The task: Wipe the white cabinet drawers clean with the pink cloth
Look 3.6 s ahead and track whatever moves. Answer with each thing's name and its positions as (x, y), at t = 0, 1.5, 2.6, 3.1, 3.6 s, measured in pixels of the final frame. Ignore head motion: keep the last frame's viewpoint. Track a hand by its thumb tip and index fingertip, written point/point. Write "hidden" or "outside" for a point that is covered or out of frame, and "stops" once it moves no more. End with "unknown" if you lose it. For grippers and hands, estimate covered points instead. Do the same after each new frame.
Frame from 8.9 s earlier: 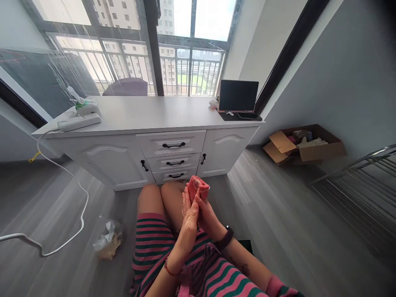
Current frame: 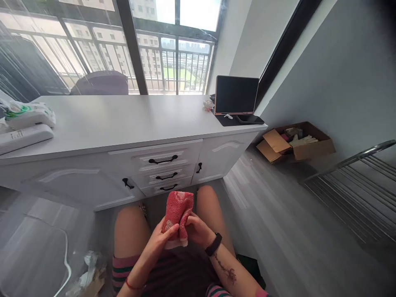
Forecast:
pink cloth: (178, 216) (221, 216) (216, 208) (259, 231) (213, 205)
left hand: (177, 222)/(176, 214) (142, 273)/(155, 260) (145, 261)/(158, 256) unknown
right hand: (185, 224)/(184, 219) (220, 217)/(217, 213) (217, 202)/(213, 205) (259, 219)/(256, 233) (212, 191)/(213, 206)

